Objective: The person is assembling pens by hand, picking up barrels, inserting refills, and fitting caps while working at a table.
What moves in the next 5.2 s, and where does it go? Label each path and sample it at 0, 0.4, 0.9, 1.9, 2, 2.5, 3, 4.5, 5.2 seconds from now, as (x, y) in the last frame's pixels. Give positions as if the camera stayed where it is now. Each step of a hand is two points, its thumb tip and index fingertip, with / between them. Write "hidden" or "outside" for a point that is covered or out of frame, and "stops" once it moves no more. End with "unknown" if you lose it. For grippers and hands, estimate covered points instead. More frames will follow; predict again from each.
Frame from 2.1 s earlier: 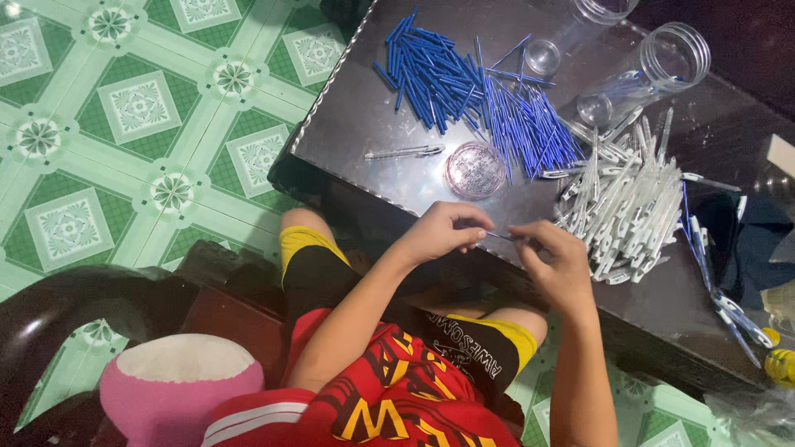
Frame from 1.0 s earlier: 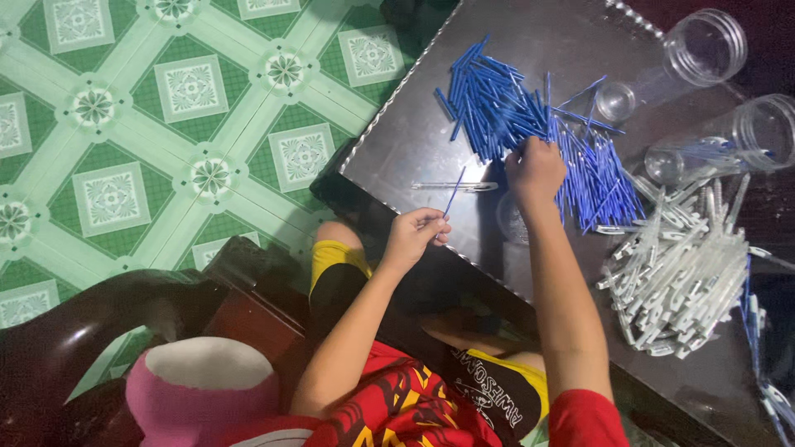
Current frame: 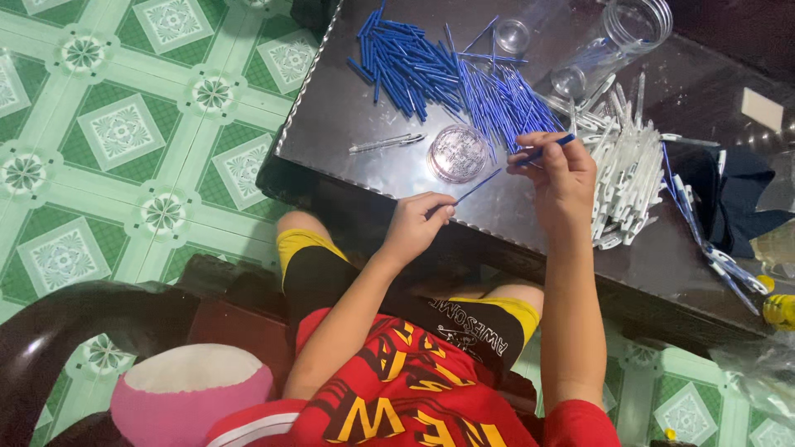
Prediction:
thin blue ink refill: (477, 187) (476, 183) (476, 178) (460, 166) (463, 153) (458, 120) hidden (496, 127) hidden
dark blue pen plunger tube: (543, 149) (528, 146) (534, 144) (482, 158) (485, 145) (484, 126) (499, 134) (553, 102) (591, 86)
clear pen barrel with white clip: (386, 144) (386, 144) (386, 144) (386, 144) (386, 144) (386, 144) hidden (430, 148) (534, 152)
left hand: (449, 206)/(458, 204) (447, 200)/(457, 198) (446, 200)/(455, 196) (447, 179)/(454, 163) (448, 163)/(458, 143) (450, 122)/(447, 104) (428, 140)/(411, 109) (422, 155)/(434, 144) (513, 206)/(530, 148)
right hand: (554, 144)/(540, 146) (528, 142)/(525, 138) (537, 132)/(538, 138) (490, 143)/(466, 160) (494, 127)/(472, 144) (506, 112)/(481, 113) (521, 129)/(502, 126) (541, 90)/(513, 108) (634, 98)/(598, 45)

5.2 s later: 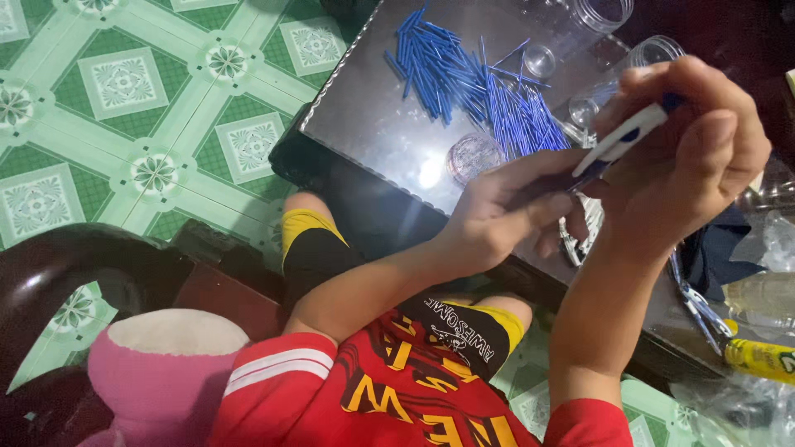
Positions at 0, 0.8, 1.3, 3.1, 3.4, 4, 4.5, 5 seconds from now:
left hand: (564, 207)/(586, 155) (421, 274)/(424, 271) (399, 280)/(394, 275) (291, 287)/(282, 290) (291, 290)/(284, 294) (305, 202)/(303, 197) (407, 109)/(410, 93) (430, 88)/(432, 79)
right hand: (717, 119)/(681, 68) (446, 236)/(436, 241) (406, 283)/(401, 288) unknown

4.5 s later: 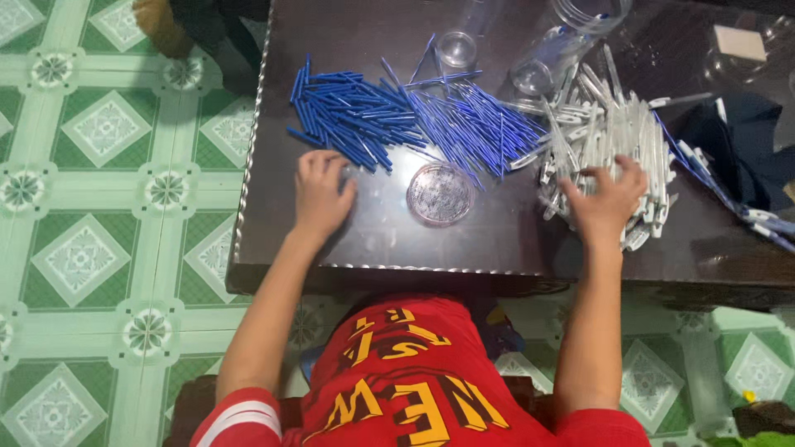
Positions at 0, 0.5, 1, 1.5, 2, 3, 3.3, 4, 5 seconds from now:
clear pen barrel with white clip: hidden hidden (464, 162) (412, 154) (423, 165) (408, 157) (389, 146) (390, 154) (382, 159)
left hand: (351, 183)/(345, 166) (362, 153)/(359, 145) (433, 161)/(457, 138) (407, 166)/(418, 154) (423, 184)/(424, 165) (408, 173)/(412, 154) (387, 150)/(397, 147) (397, 159)/(403, 147) (391, 156)/(394, 146)
right hand: (569, 180)/(585, 179) (576, 181)/(587, 181) (473, 172)/(475, 153) (448, 195)/(456, 187) (476, 122)/(475, 123) (440, 106)/(441, 110) (402, 122)/(403, 126) (396, 121)/(400, 122) (393, 144)/(396, 149)

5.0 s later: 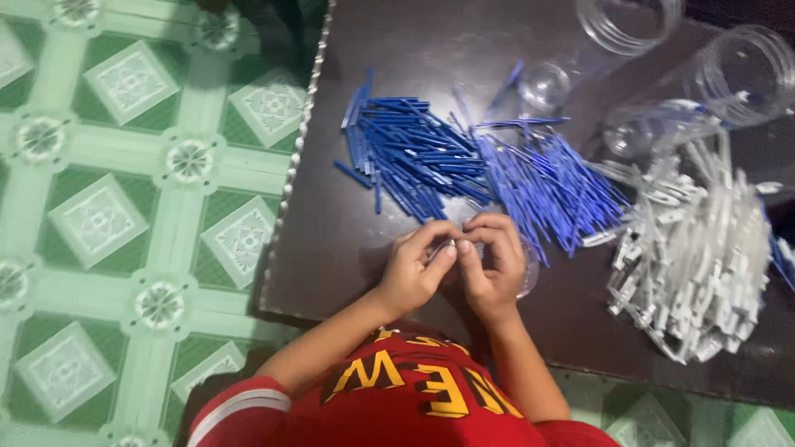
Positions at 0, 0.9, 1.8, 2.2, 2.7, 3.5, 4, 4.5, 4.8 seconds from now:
clear pen barrel with white clip: (445, 246) (430, 262) (413, 257) (401, 259) hidden hidden hidden (395, 241) (391, 233)
thin blue ink refill: hidden hidden (511, 225) (524, 228) (524, 226) (505, 231) (499, 232) (453, 146) (455, 147)
left hand: (455, 245)/(461, 233) (476, 212)/(478, 208) (472, 228)/(474, 218) (463, 221)/(460, 216) (463, 226)/(461, 217) (470, 242)/(472, 232) (475, 246)/(484, 237) (431, 183)/(437, 176) (431, 181)/(437, 175)
right hand: (463, 240)/(464, 240) (517, 218)/(531, 215) (572, 232)/(564, 232) (585, 231)/(574, 237) (580, 227)/(570, 233) (555, 218)/(541, 229) (535, 211)/(521, 215) (477, 191)/(475, 179) (468, 190)/(472, 180)

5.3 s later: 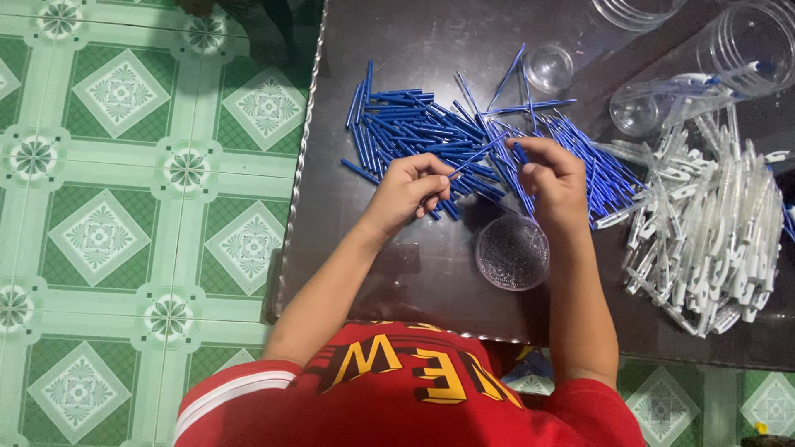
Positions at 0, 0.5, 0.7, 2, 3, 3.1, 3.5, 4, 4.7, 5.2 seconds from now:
clear pen barrel with white clip: hidden hidden hidden hidden (443, 248) (432, 224) (420, 187) (429, 194) stops
thin blue ink refill: (470, 161) (497, 169) (496, 176) hidden hidden hidden hidden hidden hidden hidden
dark blue pen plunger tube: (522, 154) (539, 160) (535, 167) hidden hidden hidden (397, 142) (403, 154) hidden hidden
left hand: (446, 182)/(454, 174) (462, 195)/(471, 189) (465, 196)/(474, 191) (471, 214)/(478, 214) (449, 166)/(468, 160) (424, 165)/(434, 171) (384, 142)/(395, 132) (399, 142)/(398, 144) (398, 148)/(403, 145) (396, 155)/(405, 153)
right hand: (524, 169)/(513, 142) (542, 174)/(528, 143) (542, 173)/(527, 155) (485, 189)/(475, 190) (470, 209)/(476, 137) (465, 205)/(493, 144) (438, 225)/(425, 214) (450, 234)/(439, 217) (451, 236)/(435, 225) (454, 239)/(437, 227)

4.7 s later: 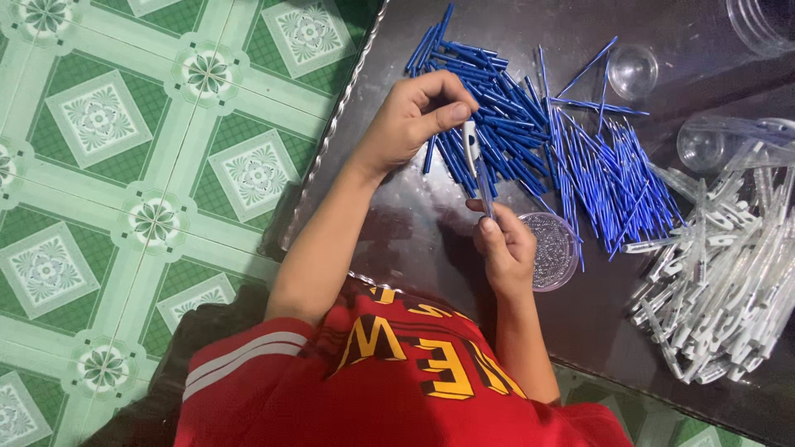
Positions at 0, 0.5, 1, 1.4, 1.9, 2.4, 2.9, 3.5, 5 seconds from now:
clear pen barrel with white clip: (478, 170) (478, 174) (487, 190) (587, 230) outside hidden hidden hidden hidden
left hand: (470, 108)/(474, 108) (467, 115)/(474, 117) (496, 150)/(500, 148) (478, 163)/(505, 152) (457, 121)/(466, 106) (449, 145)/(455, 131) (446, 147)/(450, 139) (461, 148)/(467, 139) (551, 241)/(566, 239)
right hand: (486, 220)/(470, 205) (488, 225)/(471, 208) (470, 219)/(489, 185) (583, 219)/(690, 173) outside (642, 170)/(656, 162) (636, 204)/(653, 196) (710, 230)/(711, 229) (631, 286)/(624, 282)

